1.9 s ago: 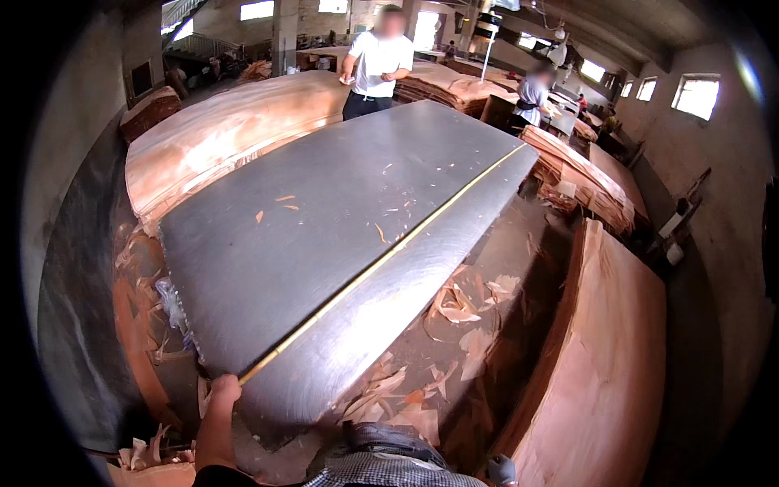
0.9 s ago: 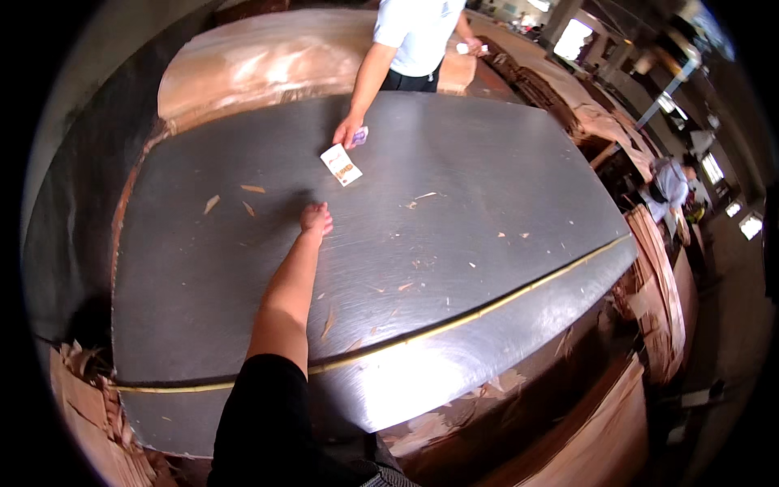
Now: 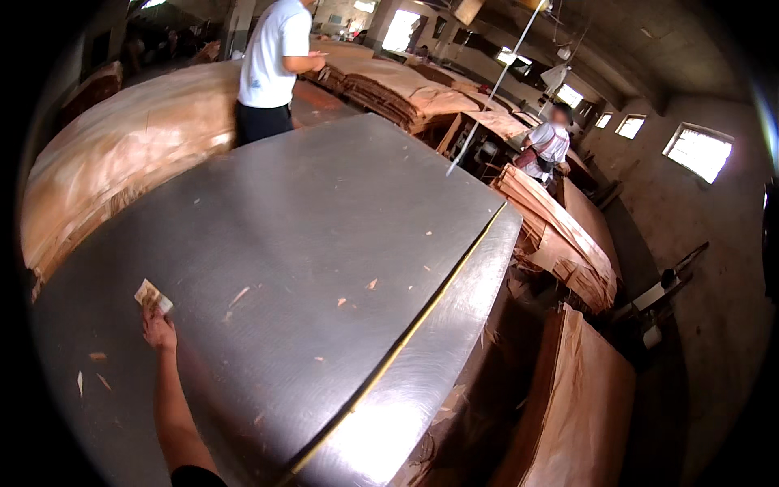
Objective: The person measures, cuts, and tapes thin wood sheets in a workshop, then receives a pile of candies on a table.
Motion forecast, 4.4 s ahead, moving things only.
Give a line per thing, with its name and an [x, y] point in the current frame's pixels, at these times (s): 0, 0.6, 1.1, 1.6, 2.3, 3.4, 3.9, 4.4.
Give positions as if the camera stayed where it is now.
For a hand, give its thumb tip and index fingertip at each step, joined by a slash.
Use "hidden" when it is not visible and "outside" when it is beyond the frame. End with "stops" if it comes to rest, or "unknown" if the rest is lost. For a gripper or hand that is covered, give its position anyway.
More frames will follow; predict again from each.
small white and orange packet: [153, 297] [128, 288] [497, 446] [585, 484] [569, 466] hidden hidden hidden
left hand: [165, 314]/[155, 298] [155, 309]/[148, 300] [448, 451]/[451, 444] [507, 474]/[506, 475] [545, 359]/[545, 361] [561, 317]/[559, 312] [550, 316]/[547, 314] [590, 334]/[589, 336]
right hand: outside outside [474, 474]/[467, 469] outside outside/[533, 486] [564, 379]/[560, 383] [569, 332]/[566, 337] [558, 321]/[555, 324]

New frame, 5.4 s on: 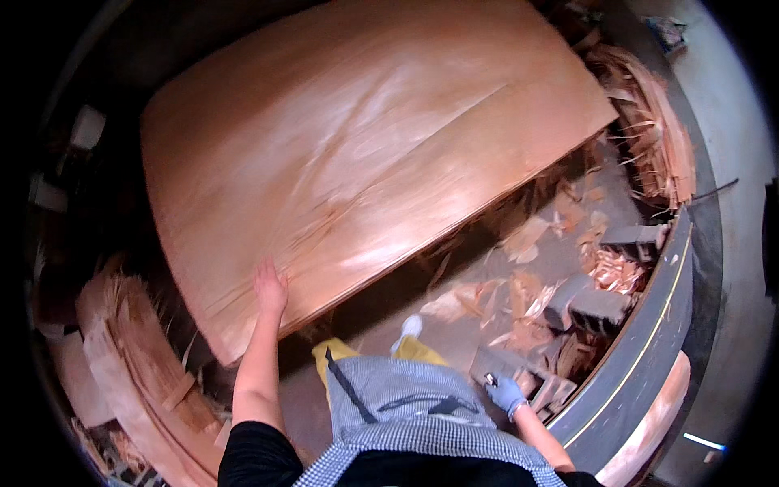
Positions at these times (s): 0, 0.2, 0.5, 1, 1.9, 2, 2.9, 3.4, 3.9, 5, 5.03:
small white and orange packet: hidden hidden hidden hidden hidden hidden hidden [655, 205] [670, 166] hidden hidden
small veneer scrap strip: hidden hidden hidden hidden [459, 81] [455, 76] [564, 186] hidden hidden hidden hidden
small dark knife: [491, 380] [534, 364] [533, 370] [555, 314] [596, 229] [597, 233] [604, 241] hidden hidden hidden hidden
left hand: [283, 280]/[270, 259] [339, 254]/[328, 228] [370, 197]/[357, 175] [443, 179]/[425, 163] [452, 79]/[448, 73] [448, 73]/[444, 72] [549, 195]/[541, 193] [647, 199]/[641, 198] [671, 165]/[668, 166] [662, 77]/[662, 78] [661, 72]/[661, 72]
right hand: [486, 384]/[491, 380] [527, 368]/[528, 368] [531, 373]/[532, 372] [554, 313]/[555, 327] [592, 228]/[592, 232] [593, 230]/[594, 236] [603, 240]/[602, 243] [655, 206]/[651, 205] [673, 166]/[671, 165] [671, 109]/[669, 109] [671, 110]/[669, 110]

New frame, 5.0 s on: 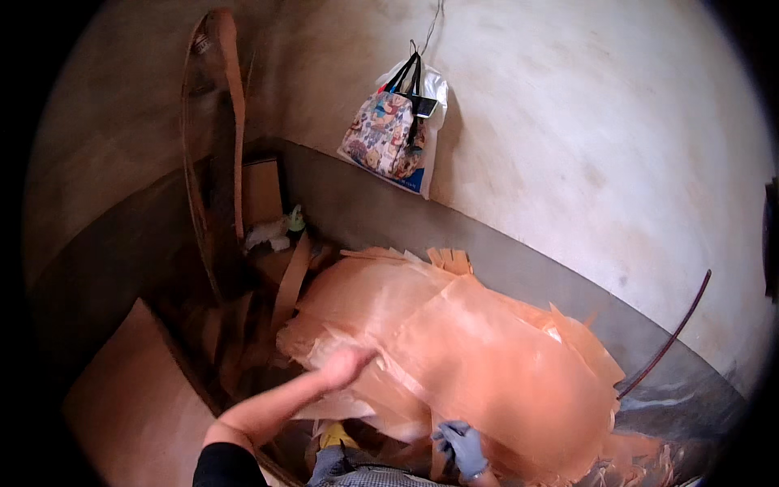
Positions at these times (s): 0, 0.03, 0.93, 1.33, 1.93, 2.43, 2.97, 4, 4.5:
cartoon-print tote bag: [385, 134] [385, 134] [394, 145] [389, 142] [387, 143] [389, 139] [390, 135] [413, 141] hidden
black smartphone: [425, 107] [425, 107] [425, 107] [425, 107] [425, 107] [419, 117] [417, 112] [436, 121] hidden
small dark knife: hidden hidden hidden hidden hidden [442, 144] [436, 123] hidden hidden
left hand: [366, 360]/[376, 353] [363, 335]/[370, 330] [399, 92]/[402, 92] [405, 102]/[410, 103] [418, 109]/[395, 108] [413, 105]/[403, 104] [405, 103]/[407, 93] [498, 395]/[522, 390] outside
right hand: [443, 429]/[440, 429] [447, 424]/[443, 425] [435, 411]/[433, 410] [433, 403]/[431, 402] [426, 391]/[423, 392] [433, 141]/[438, 142] [425, 124]/[431, 125] outside outside

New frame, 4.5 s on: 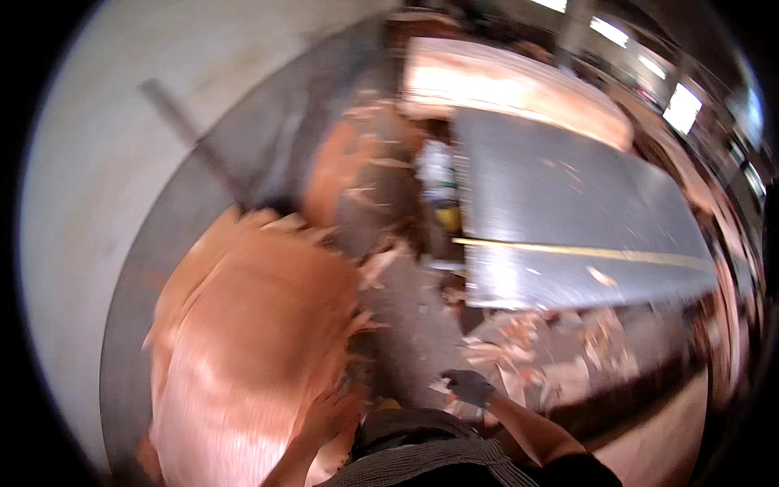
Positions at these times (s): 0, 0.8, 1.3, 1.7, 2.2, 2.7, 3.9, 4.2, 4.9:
long bamboo stick: [596, 252] [596, 252] [617, 244] [583, 215] [529, 100] [449, 55] [456, 57] stops
large torn wood veneer sheet: [517, 83] [517, 83] [517, 83] [517, 83] [517, 83] [517, 83] [455, 66] [448, 46] [447, 44]
small dark knife: hidden hidden hidden hidden hidden hidden [425, 87] [416, 62] [414, 58]
left hand: [351, 413]/[353, 400] [432, 242]/[440, 241] [397, 172]/[399, 173] [386, 133]/[392, 134] [400, 89]/[405, 92] [384, 70]/[383, 74] [417, 55]/[423, 54] [424, 56]/[427, 59] [426, 58]/[424, 58]
right hand: [450, 385]/[445, 376] [482, 275]/[489, 271] [503, 251]/[515, 258] [489, 208]/[495, 212] [462, 91]/[464, 92] [404, 74]/[403, 75] [423, 87]/[423, 87] [427, 61]/[426, 63] [426, 57]/[427, 60]

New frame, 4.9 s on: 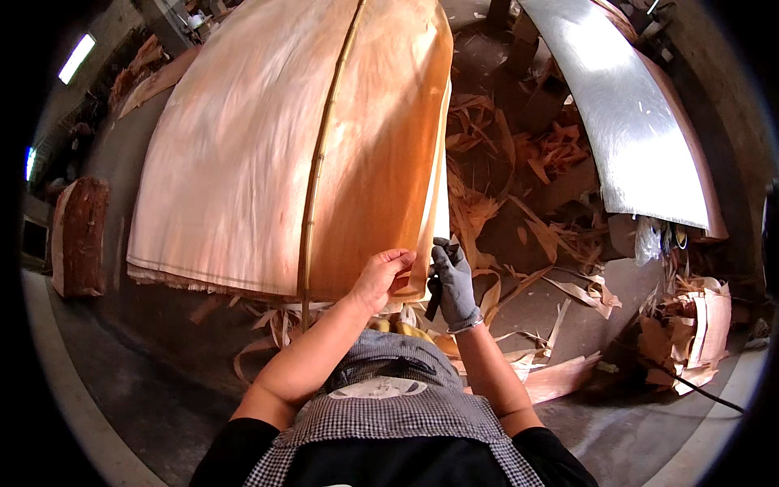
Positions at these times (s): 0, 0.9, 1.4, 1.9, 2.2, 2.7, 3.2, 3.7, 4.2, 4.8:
long bamboo stick: [323, 134] [325, 280] hidden hidden hidden hidden hidden hidden hidden hidden
large torn wood veneer sheet: [298, 146] [221, 126] [182, 146] [198, 129] [275, 118] [513, 111] [644, 117] [674, 136] [669, 136] [671, 144]
small dark knife: [433, 302] [368, 325] [331, 336] [465, 328] [531, 372] hidden hidden hidden hidden hidden
left hand: [408, 253]/[415, 259] [186, 217]/[189, 210] [239, 289]/[250, 291] [170, 265]/[181, 258] [215, 288]/[222, 281] [411, 249]/[418, 249] [587, 187]/[586, 191] [679, 214]/[674, 205] [650, 221]/[642, 219] [628, 237]/[623, 235]
right hand: [436, 251]/[436, 247] [299, 309]/[295, 301] [336, 273]/[340, 288] [474, 270]/[479, 275] [551, 324]/[553, 325] [652, 309]/[651, 306] [709, 258]/[710, 261] [720, 240]/[722, 240] [711, 234]/[713, 235] [714, 235]/[716, 234]

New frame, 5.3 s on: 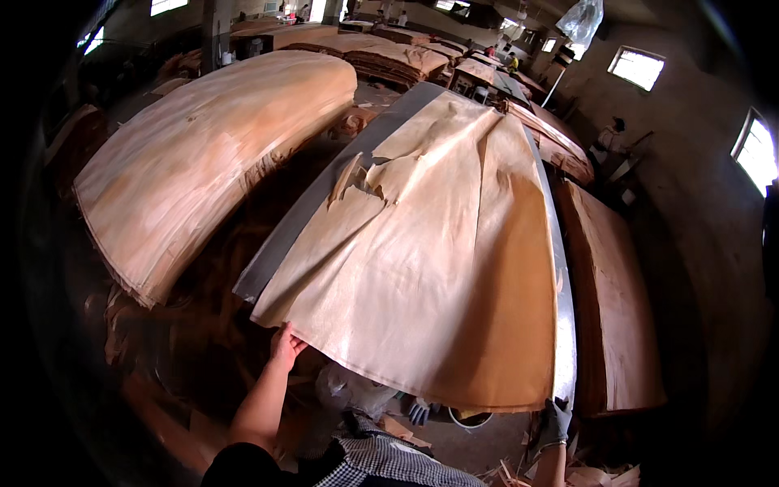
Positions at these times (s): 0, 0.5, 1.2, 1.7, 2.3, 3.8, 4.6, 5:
long bamboo stick: hidden hidden hidden [510, 416] [524, 402] [482, 250] stops
large torn wood veneer sheet: [432, 237] [423, 238] [426, 219] [414, 224] [425, 225] [426, 232] [473, 258] [473, 258]
left hand: [287, 324]/[293, 324] [267, 335]/[270, 336] [273, 314]/[274, 315] [300, 324]/[303, 326] [339, 335]/[340, 338] [346, 341]/[352, 350] [368, 355]/[388, 336] [359, 342]/[381, 320]
right hand: [549, 402]/[552, 404] [535, 421]/[537, 422] [541, 389]/[544, 390] [487, 465]/[487, 467] [517, 415]/[519, 420] [486, 400]/[488, 399] outside outside

